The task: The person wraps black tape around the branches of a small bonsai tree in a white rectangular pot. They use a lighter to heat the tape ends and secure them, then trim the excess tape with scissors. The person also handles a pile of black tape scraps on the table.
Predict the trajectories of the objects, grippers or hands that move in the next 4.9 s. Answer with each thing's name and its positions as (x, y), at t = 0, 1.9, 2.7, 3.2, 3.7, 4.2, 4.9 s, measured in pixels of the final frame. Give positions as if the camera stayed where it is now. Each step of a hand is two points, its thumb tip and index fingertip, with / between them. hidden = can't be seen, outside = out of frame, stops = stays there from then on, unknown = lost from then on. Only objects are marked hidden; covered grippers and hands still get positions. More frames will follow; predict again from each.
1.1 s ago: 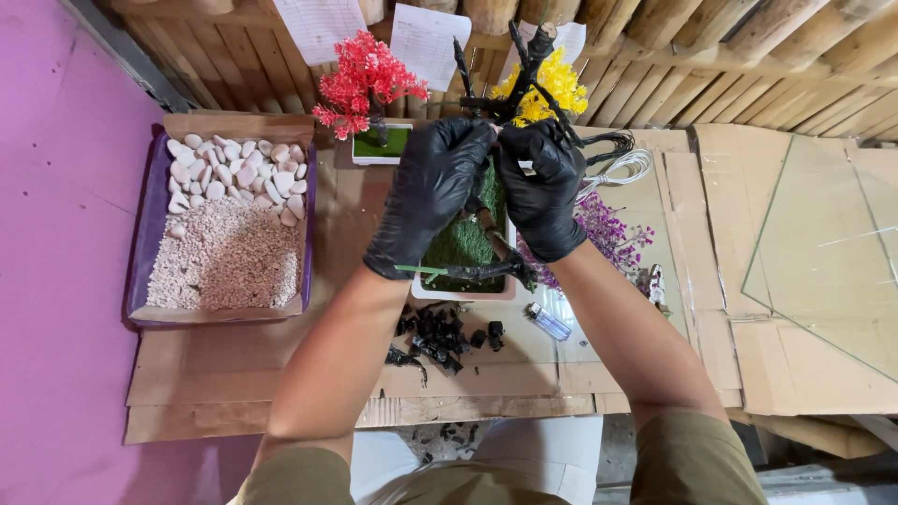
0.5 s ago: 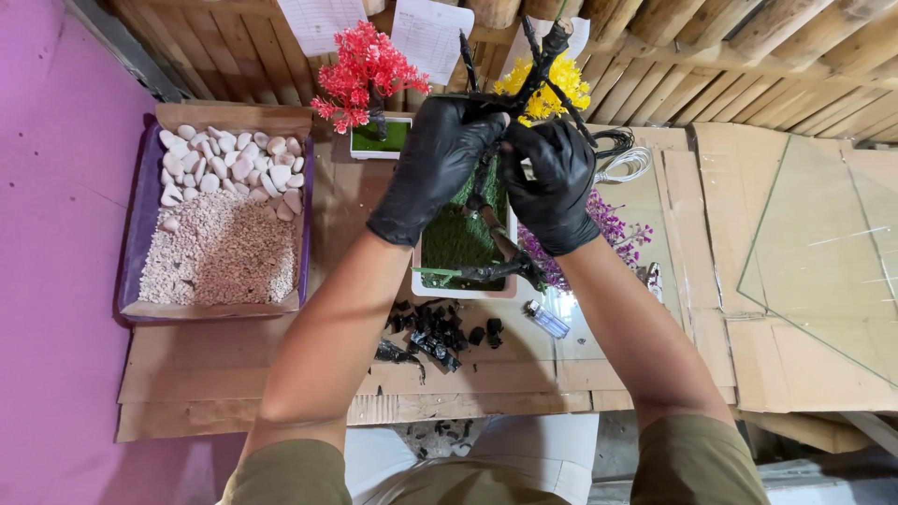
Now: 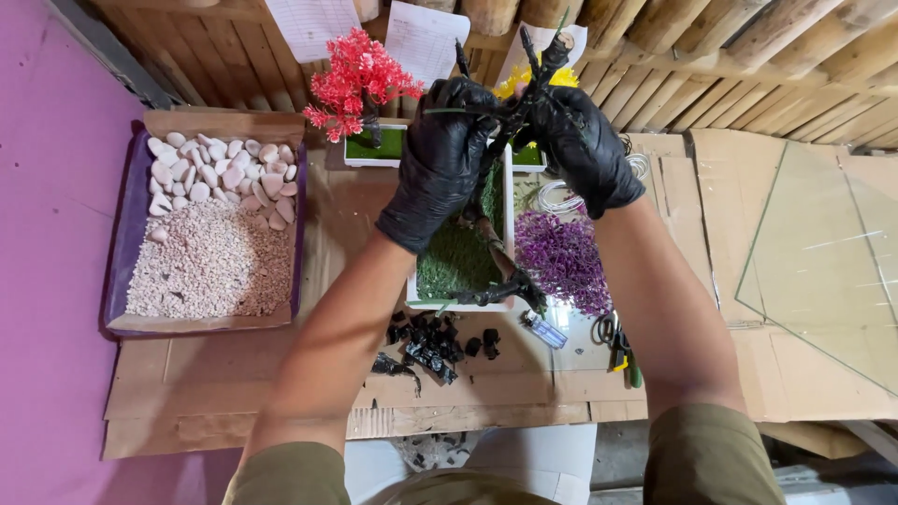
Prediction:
bonsai tree in white rectangular pot: (463, 236) (463, 236) (451, 228) (450, 220) (445, 229) (428, 240) (432, 242)
left hand: (489, 113)/(496, 105) (404, 315)/(387, 285) (399, 293)/(395, 291) (361, 226)/(367, 230) (365, 192)/(360, 194) (341, 207)/(329, 203) (491, 203)/(493, 176)
right hand: (533, 93)/(525, 94) (518, 111)/(514, 90) (527, 104)/(519, 92) (530, 130)/(530, 118) (526, 167)/(531, 161) (497, 188)/(505, 178) (501, 191)/(512, 182)

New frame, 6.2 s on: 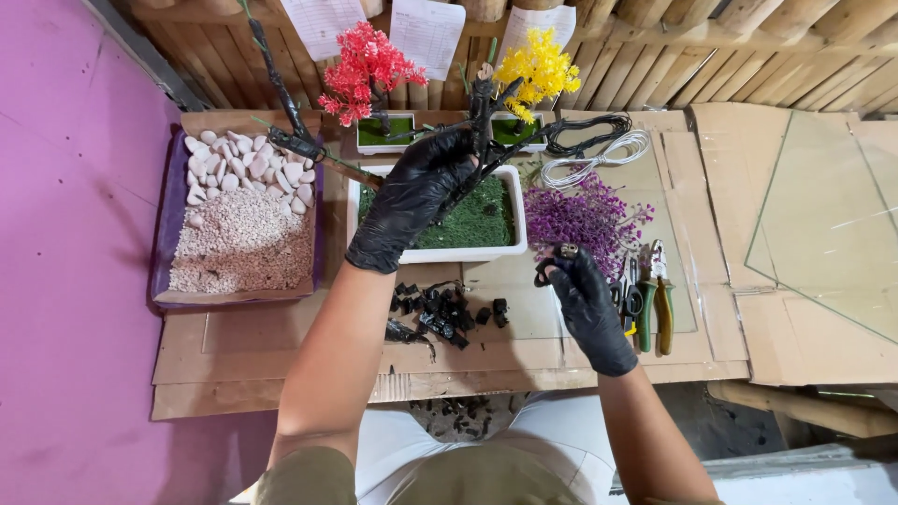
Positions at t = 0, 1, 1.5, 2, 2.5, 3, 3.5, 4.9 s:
blue lighter: (567, 260) (527, 182) (521, 176) (525, 166) (482, 196) (459, 208) (529, 192) (514, 182)
left hand: (479, 148)/(480, 125) (470, 164)/(472, 141) (473, 160)/(473, 134) (468, 155)/(469, 131) (491, 158)/(494, 132) (484, 161)/(484, 136) (478, 167)/(473, 130) (402, 241)/(400, 226)
right hand: (547, 267)/(547, 251) (501, 188)/(513, 177) (491, 183)/(507, 177) (489, 174)/(506, 166) (454, 200)/(495, 138) (451, 217)/(480, 161) (504, 195)/(499, 204) (484, 181)/(499, 169)

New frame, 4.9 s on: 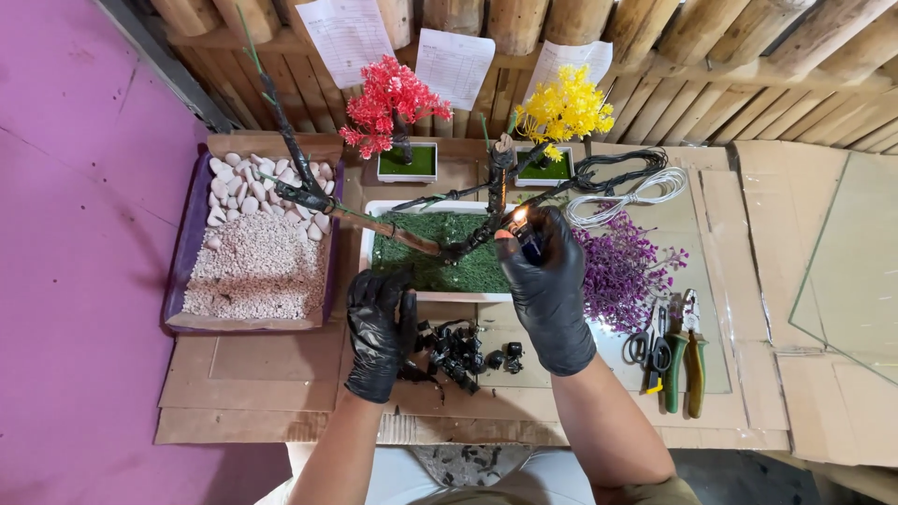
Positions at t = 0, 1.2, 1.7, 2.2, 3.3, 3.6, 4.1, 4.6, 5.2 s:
blue lighter: (530, 241) (571, 205) (552, 199) (539, 197) (550, 247) (509, 255) (524, 275) (475, 268) (435, 294)
right hand: (500, 229)/(517, 217) (559, 212)/(565, 189) (537, 198)/(555, 174) (528, 198)/(543, 173) (514, 252)/(559, 189) (496, 259)/(534, 194) (488, 285)/(502, 248) (455, 274)/(486, 216) (424, 301)/(419, 292)

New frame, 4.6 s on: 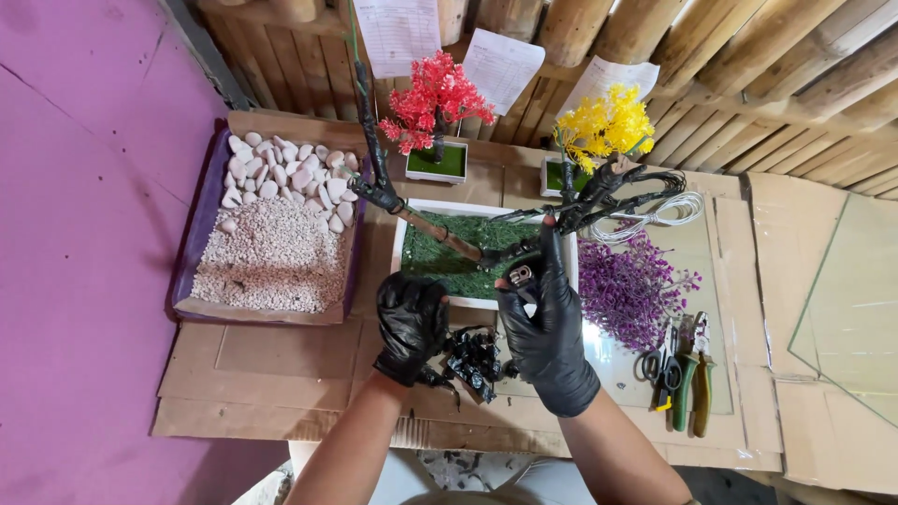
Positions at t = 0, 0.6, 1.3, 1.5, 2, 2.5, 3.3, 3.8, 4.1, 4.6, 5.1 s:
blue lighter: (522, 279) (453, 307) (502, 295) (540, 293) (558, 281) (655, 293) (615, 389) (587, 378) stops
left hand: (449, 296)/(446, 284) (441, 297)/(439, 280) (446, 296)/(448, 283) (444, 298)/(447, 283) (447, 297)/(448, 281) (450, 298)/(449, 285) (452, 297)/(443, 296) (458, 303)/(447, 285) (454, 308)/(446, 291) (454, 301)/(449, 290) (469, 274)/(443, 236)
right hand: (498, 283)/(539, 227) (468, 309)/(460, 298) (504, 248)/(491, 265) (525, 244)/(513, 256) (540, 238)/(514, 238) (549, 256)/(602, 239) (581, 363)/(595, 349) (568, 355)/(569, 341) (571, 352)/(578, 331) (553, 293)/(556, 266) (538, 289)/(541, 249)

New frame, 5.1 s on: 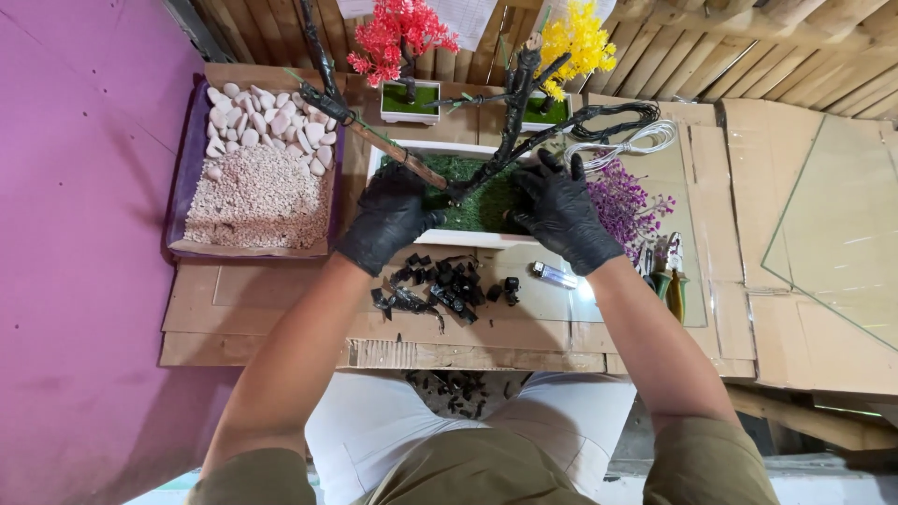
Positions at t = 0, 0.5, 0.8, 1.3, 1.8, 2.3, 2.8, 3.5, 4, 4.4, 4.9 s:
left hand: (448, 206)/(421, 173) (450, 215)/(433, 173) (450, 216)/(432, 166) (371, 200)/(362, 188) (389, 203)/(380, 203) (391, 209)/(381, 212) (406, 247)/(390, 245) (403, 250)/(397, 252) (438, 276)/(436, 258) (432, 265)/(433, 261) (425, 261)/(423, 263)
right hand: (513, 214)/(513, 174) (516, 214)/(516, 193) (518, 207)/(523, 184) (535, 204)/(539, 220) (549, 204)/(551, 217) (549, 212)/(552, 221) (568, 278)/(570, 273) (553, 295)/(559, 294) stops

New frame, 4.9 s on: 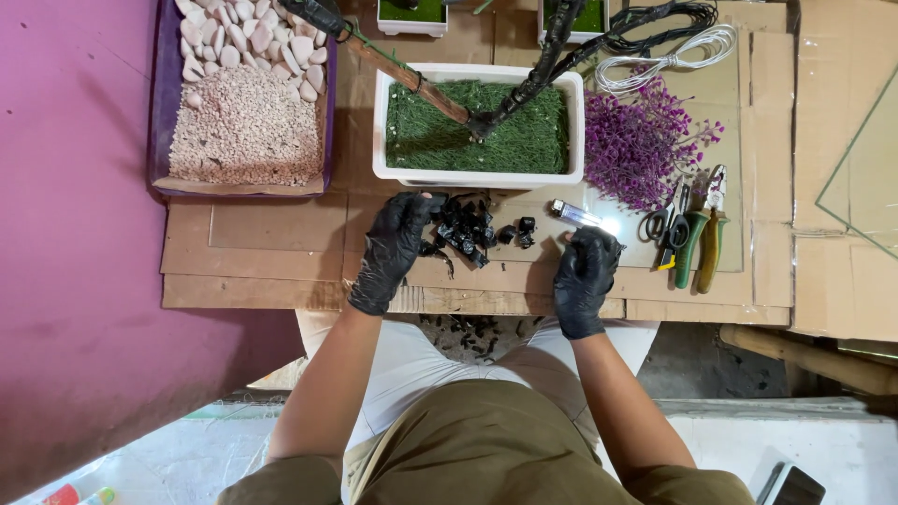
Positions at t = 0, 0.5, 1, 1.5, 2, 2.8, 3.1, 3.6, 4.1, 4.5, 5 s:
left hand: (428, 199)/(426, 201) (455, 215)/(447, 202) (460, 216)/(460, 209) (450, 216)/(445, 206) (385, 221)/(372, 187) (385, 239)/(375, 207) (404, 239)/(387, 224) (408, 242)/(396, 240) (399, 238)/(391, 224) (379, 235)/(375, 219) (458, 258)/(468, 254)
right hand: (572, 237)/(570, 237) (570, 238)/(571, 237) (492, 244)/(505, 248) (493, 247)/(511, 199) (564, 244)/(577, 207) (541, 240)/(590, 207) (536, 240)/(593, 205) (525, 241)/(559, 203) (472, 258)/(494, 235) (476, 255)/(479, 243) (486, 249)/(485, 240)

